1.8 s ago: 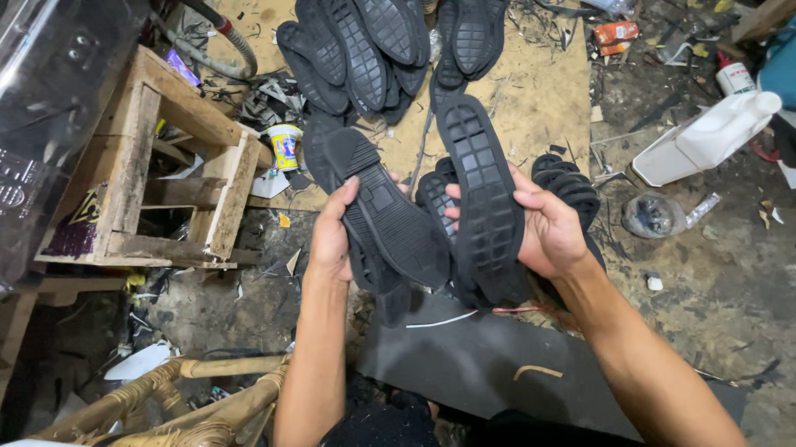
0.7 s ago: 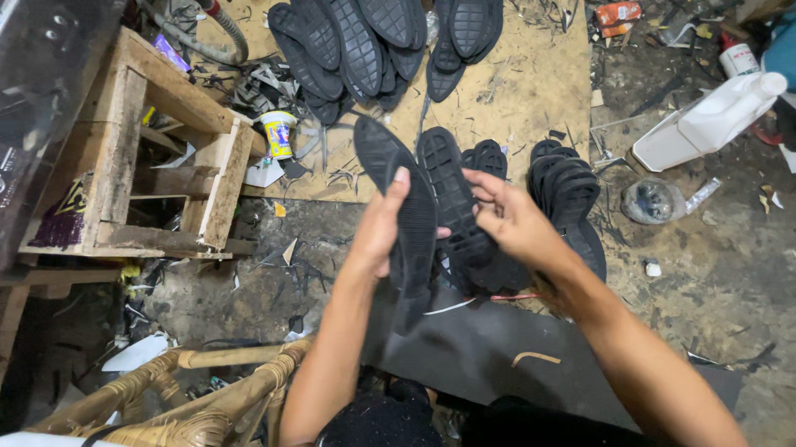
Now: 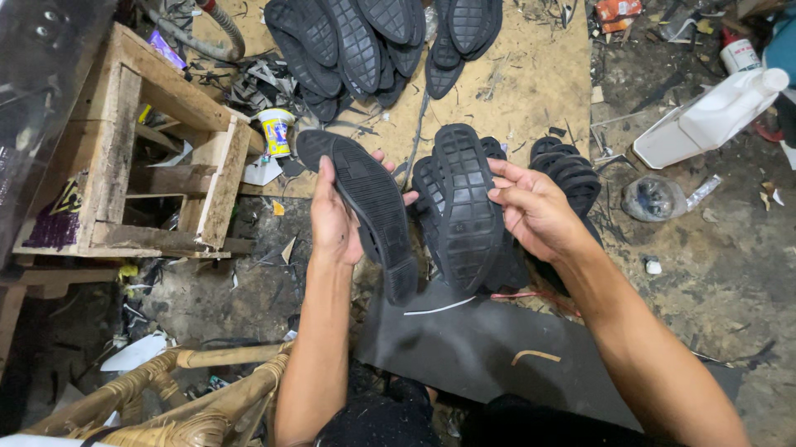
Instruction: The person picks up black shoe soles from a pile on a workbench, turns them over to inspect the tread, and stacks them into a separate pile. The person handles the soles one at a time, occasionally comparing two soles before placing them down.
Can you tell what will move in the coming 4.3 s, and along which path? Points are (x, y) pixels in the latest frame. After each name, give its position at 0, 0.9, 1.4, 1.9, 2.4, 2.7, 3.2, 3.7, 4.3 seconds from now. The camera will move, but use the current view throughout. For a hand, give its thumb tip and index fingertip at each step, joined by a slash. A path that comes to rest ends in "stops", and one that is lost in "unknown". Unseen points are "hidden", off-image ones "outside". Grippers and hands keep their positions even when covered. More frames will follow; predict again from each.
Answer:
black rubber shoe sole: (371, 211) (382, 181) (421, 197) (415, 187) (524, 226) (523, 198) (463, 191) (462, 202) (459, 201)
black rubber shoe sole: (468, 209) (468, 200) (471, 199) (420, 180) (530, 219) (496, 219) (448, 200) stops
left hand: (322, 161)/(371, 155) (333, 163)/(393, 146) (373, 166)/(432, 155) (413, 192)/(428, 157) (440, 267)/(471, 248) (476, 215)/(508, 194) (411, 177)/(455, 165) (421, 184)/(445, 170) (427, 190)/(438, 171)
right hand: (494, 195)/(474, 164) (484, 212)/(468, 174) (487, 205)/(470, 166) (452, 229)/(449, 201) (558, 155)/(533, 129) (510, 168)/(547, 116) (490, 182)/(478, 169) (478, 197)/(470, 179) (475, 200)/(474, 183)

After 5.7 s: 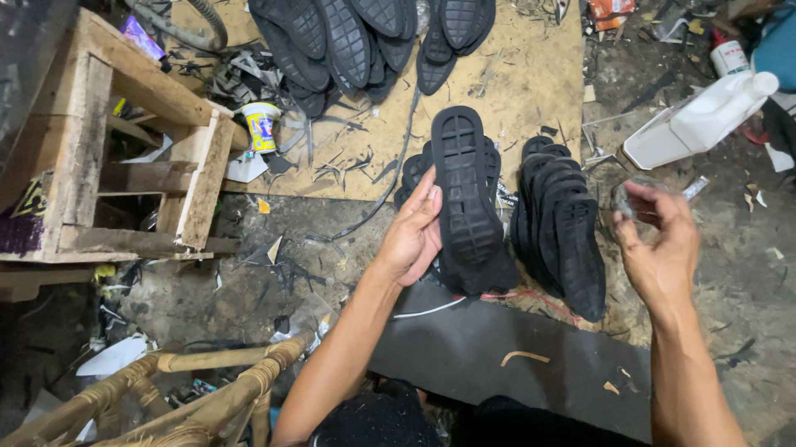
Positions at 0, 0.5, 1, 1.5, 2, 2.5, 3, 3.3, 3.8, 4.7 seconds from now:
black rubber shoe sole: (470, 199) (482, 213) (482, 213) (482, 213) hidden hidden hidden hidden hidden hidden
black rubber shoe sole: (466, 189) (625, 236) (578, 251) (566, 251) (566, 251) (566, 251) (566, 251) (566, 251) hidden hidden
black rubber shoe sole: (460, 17) (460, 17) (460, 17) (460, 17) outside outside (435, 134) (398, 198) (434, 211) (474, 167)
black rubber shoe sole: hidden hidden hidden hidden outside outside (429, 85) (422, 153) (392, 213) (366, 191)
left hand: (437, 195)/(446, 163) (461, 204)/(471, 173) (440, 196)/(449, 174) (455, 164)/(455, 138) (463, 169)/(466, 144) (459, 171)/(462, 146) (378, 144)/(413, 118) (368, 185)/(426, 173) (383, 205)/(380, 167) (338, 203)/(353, 188)
right hand: (617, 224)/(627, 191) (638, 244)/(635, 224) (597, 251)/(608, 227) (547, 88)/(545, 75) (440, 4)/outside outside (452, 172)/(464, 110) (417, 243)/(442, 179) (439, 235)/(435, 189) (495, 188)/(481, 152)

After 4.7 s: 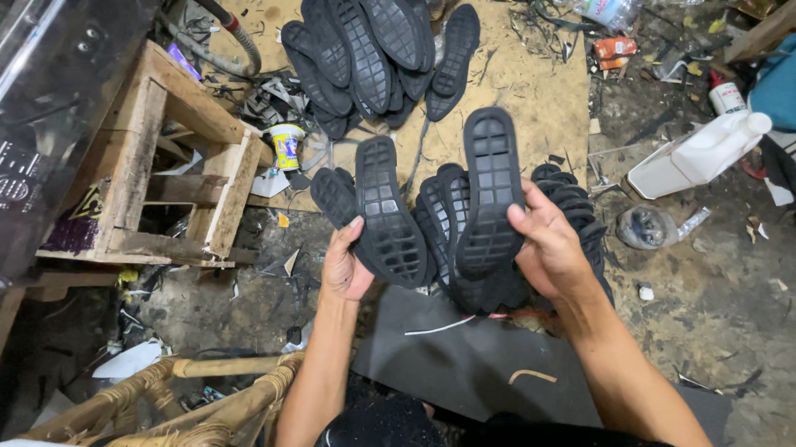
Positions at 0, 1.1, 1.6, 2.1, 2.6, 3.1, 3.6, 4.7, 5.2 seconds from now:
black rubber shoe sole: (491, 192) (491, 216) (488, 219) (454, 248) (470, 241) hidden hidden hidden hidden
black rubber shoe sole: (386, 211) (410, 221) (412, 221) (412, 240) (412, 232) (471, 229) (492, 230) stops
black rubber shoe sole: (343, 209) (361, 212) (362, 212) (398, 225) (397, 234) (412, 242) (425, 252) (464, 238) (464, 238)
black rubber shoe sole: (455, 52) (455, 52) (455, 52) (455, 52) (455, 52) (455, 52) (455, 52) (455, 52) (468, 40)
left hand: (359, 222)/(373, 208) (383, 228)/(385, 189) (382, 220)/(386, 186) (397, 216)/(436, 214) (377, 209)/(425, 214) (385, 207)/(416, 198) (392, 212)/(427, 208) (466, 105)/(460, 79) (460, 66)/(446, 39)
right hand: (511, 213)/(497, 179) (529, 187)/(498, 175) (512, 207)/(497, 194) (463, 230)/(453, 216) (474, 230)/(472, 208) (478, 231)/(468, 212) (453, 239)/(442, 232) (491, 238)/(489, 218) (520, 239)/(516, 219)

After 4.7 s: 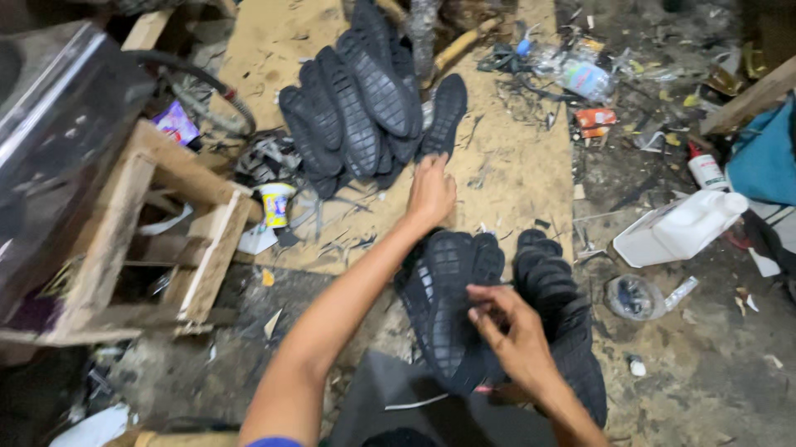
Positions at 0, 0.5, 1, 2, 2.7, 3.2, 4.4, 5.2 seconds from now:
black rubber shoe sole: (444, 118) (454, 110) (480, 109) (455, 294) (485, 309) (459, 308) (465, 314) (465, 314)
black rubber shoe sole: (419, 185) (419, 185) (419, 185) (419, 185) (419, 185) (453, 125) (490, 283) (478, 311)
left hand: (450, 173)/(445, 149) (446, 134)/(432, 109) (467, 115)/(458, 101) (465, 190)/(474, 205) (442, 171)/(441, 184) (456, 153)/(449, 149) (473, 285)/(464, 224) (446, 260)/(452, 234)
right hand: (472, 317)/(470, 294) (501, 319)/(497, 297) (518, 319)/(516, 296) (485, 307)/(470, 269) (513, 310)/(507, 271) (471, 326)/(482, 284) (521, 288)/(499, 260) (502, 312)/(480, 289)

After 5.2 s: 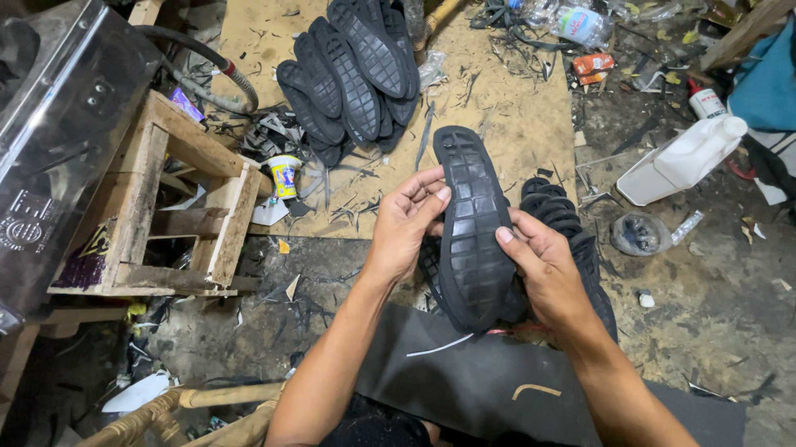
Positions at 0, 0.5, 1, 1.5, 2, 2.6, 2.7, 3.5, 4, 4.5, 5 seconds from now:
black rubber shoe sole: (476, 226) (470, 239) (311, 255) (294, 245) stops
black rubber shoe sole: (371, 47) (371, 47) (371, 47) (371, 47) (371, 47) (371, 47) (371, 47) (351, 30) (308, 204) (329, 254) (322, 239)
black rubber shoe sole: hidden hidden hidden hidden hidden hidden hidden hidden hidden (301, 176) (283, 164)
left hand: (445, 192)/(450, 170) (451, 220)/(456, 199) (290, 235)/(286, 226) (375, 115)/(360, 102) (438, 175)/(440, 155) outside outside (163, 367)/(155, 349) (240, 193)/(301, 155) (308, 241)/(325, 226) (294, 224)/(303, 203)
right hand: (499, 231)/(479, 215) (486, 233)/(475, 207) (495, 230)/(486, 201) (489, 231)/(477, 217) (491, 118)/(476, 108) (406, 57)/(412, 35) (402, 58)/(412, 38) (347, 29)/(352, 17) (337, 234)/(335, 210) (359, 263)/(358, 245) (339, 243)/(342, 232)

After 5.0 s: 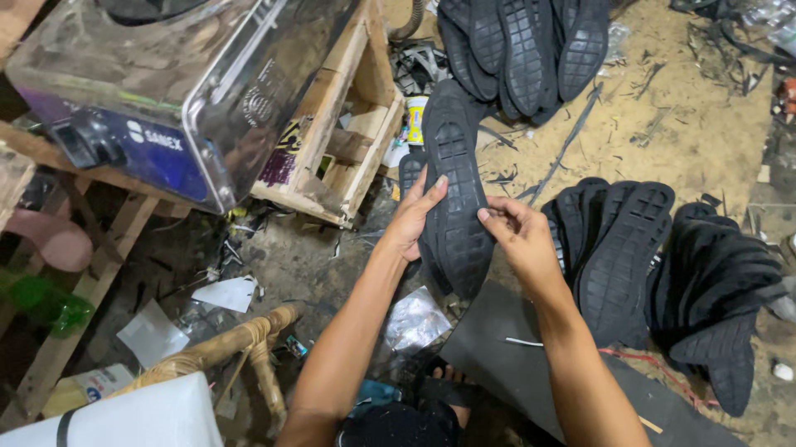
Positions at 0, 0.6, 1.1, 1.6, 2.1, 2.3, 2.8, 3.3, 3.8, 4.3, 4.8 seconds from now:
black rubber shoe sole: (458, 205) (395, 197) (432, 209) (429, 212) hidden hidden hidden hidden hidden hidden (407, 237)
black rubber shoe sole: (448, 112) (426, 134) (407, 153) (392, 163) (415, 181) (414, 180) (434, 210) (461, 204) hidden hidden hidden
black rubber shoe sole: hidden (378, 277) (396, 271) (385, 274) (405, 283) (405, 283) (393, 269) (385, 212) (386, 208) (404, 208) (446, 216)
left hand: (441, 181)/(447, 160) (377, 187)/(397, 159) (408, 193)/(406, 161) (365, 186)/(388, 159) (394, 191)/(412, 167) (396, 191)/(411, 166) (408, 203)/(419, 180) (351, 173)/(398, 165) (349, 175)/(395, 161) (371, 184)/(412, 168) (369, 184)/(372, 161)
right hand: (481, 216)/(481, 204) (438, 215)/(440, 192) (443, 214)/(440, 194) (433, 211)/(438, 190) (463, 198)/(452, 174) (467, 192)/(460, 169) (469, 210)/(434, 181) (471, 198)/(457, 186) (425, 206)/(441, 191) (444, 200)/(426, 196) (452, 213)/(448, 197)

